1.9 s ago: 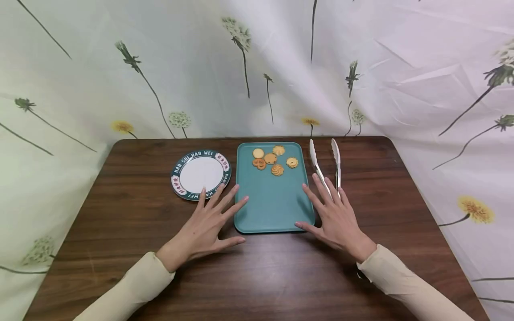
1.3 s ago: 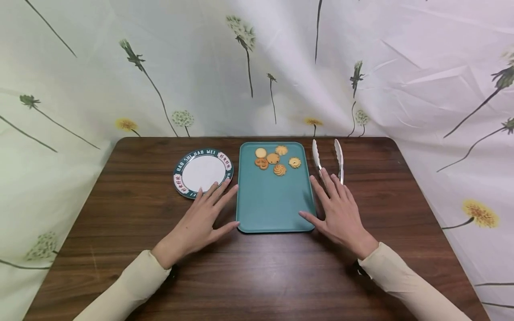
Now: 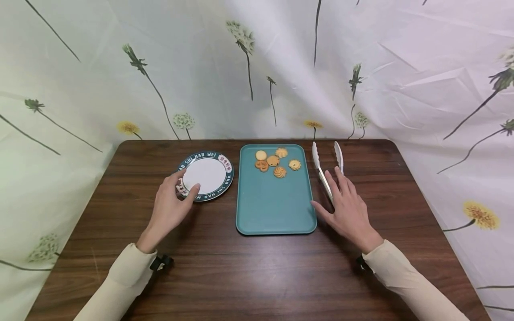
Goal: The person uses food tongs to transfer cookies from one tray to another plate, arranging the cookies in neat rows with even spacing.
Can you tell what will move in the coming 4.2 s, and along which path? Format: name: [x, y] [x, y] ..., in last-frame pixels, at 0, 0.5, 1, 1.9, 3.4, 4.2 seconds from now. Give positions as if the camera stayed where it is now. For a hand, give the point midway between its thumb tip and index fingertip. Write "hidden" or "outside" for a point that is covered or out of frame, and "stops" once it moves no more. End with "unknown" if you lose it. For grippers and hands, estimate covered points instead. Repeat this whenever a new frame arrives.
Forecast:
left hand: [182, 177] [172, 177] [168, 176] [166, 176] [168, 180] [168, 182]
right hand: [309, 187] [314, 184] [318, 181] [323, 175] stops

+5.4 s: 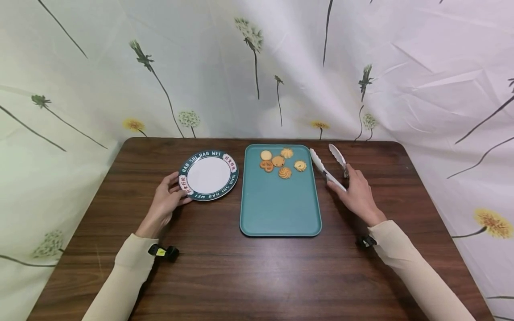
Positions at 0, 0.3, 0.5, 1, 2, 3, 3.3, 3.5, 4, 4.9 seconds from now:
white food tongs: [337, 175] [337, 174] [338, 174] [339, 176] [331, 172] [320, 178] [316, 179] [314, 180] [310, 184] [309, 184]
right hand: [329, 173] [329, 172] [329, 172] [331, 173] [325, 173] [313, 181] [309, 183] [307, 184] [305, 187] [302, 188]

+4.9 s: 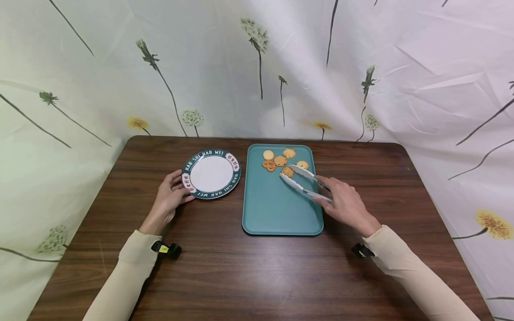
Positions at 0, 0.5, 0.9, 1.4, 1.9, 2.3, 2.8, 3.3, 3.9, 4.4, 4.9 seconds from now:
white food tongs: [311, 184] [311, 184] [310, 185] [306, 181] [294, 175] [284, 172] [270, 168] [260, 167] [246, 165] [239, 168] [234, 167]
ridged swirl cookie: [288, 172] [287, 171] [286, 171] [282, 169] [270, 165] [260, 162] [246, 159] [237, 158] [223, 157] [217, 163] [212, 162]
right hand: [304, 187] [304, 187] [304, 187] [299, 185] [288, 180] [277, 176] [265, 171] [254, 169] [239, 167] [232, 170] [227, 168]

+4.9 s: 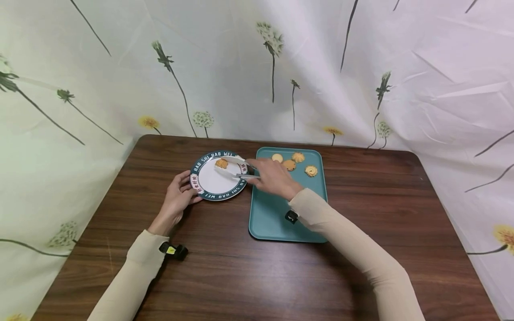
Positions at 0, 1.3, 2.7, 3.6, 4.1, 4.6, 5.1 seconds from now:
white food tongs: [243, 169] [234, 166] [234, 167] [252, 167] [264, 167] [279, 165] [288, 167]
right hand: [236, 170] [229, 167] [231, 168] [247, 168] [257, 168] [272, 167] [281, 167]

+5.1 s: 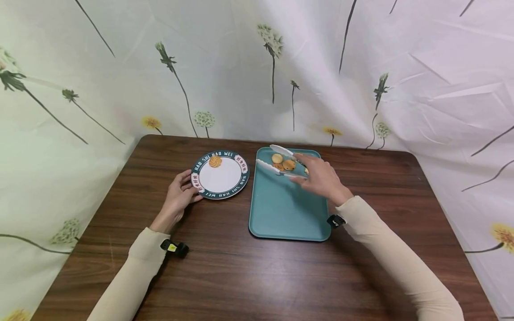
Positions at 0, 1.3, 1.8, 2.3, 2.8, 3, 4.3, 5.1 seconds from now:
white food tongs: [288, 166] [306, 171] [309, 172] [311, 173] [312, 175] [311, 175] [311, 173] [300, 170]
round golden-brown cookie: [289, 165] [289, 165] [289, 165] [289, 165] [289, 165] [291, 166] [289, 163] [277, 159]
right hand: [281, 167] [301, 172] [304, 174] [307, 176] [307, 178] [307, 178] [306, 175] [295, 172]

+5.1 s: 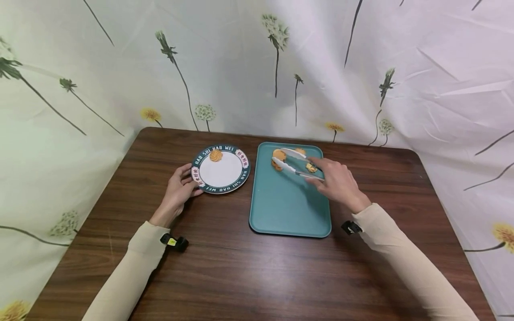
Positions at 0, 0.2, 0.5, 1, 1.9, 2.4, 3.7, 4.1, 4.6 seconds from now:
white food tongs: [302, 167] [298, 165] [291, 163] [284, 163] [271, 163] [264, 163] [255, 162] stops
round golden-brown cookie: [279, 155] [276, 155] [269, 153] [262, 153] [249, 154] [242, 155] [234, 156] stops
right hand: [296, 169] [293, 168] [286, 166] [278, 165] [266, 165] [259, 166] [249, 165] stops

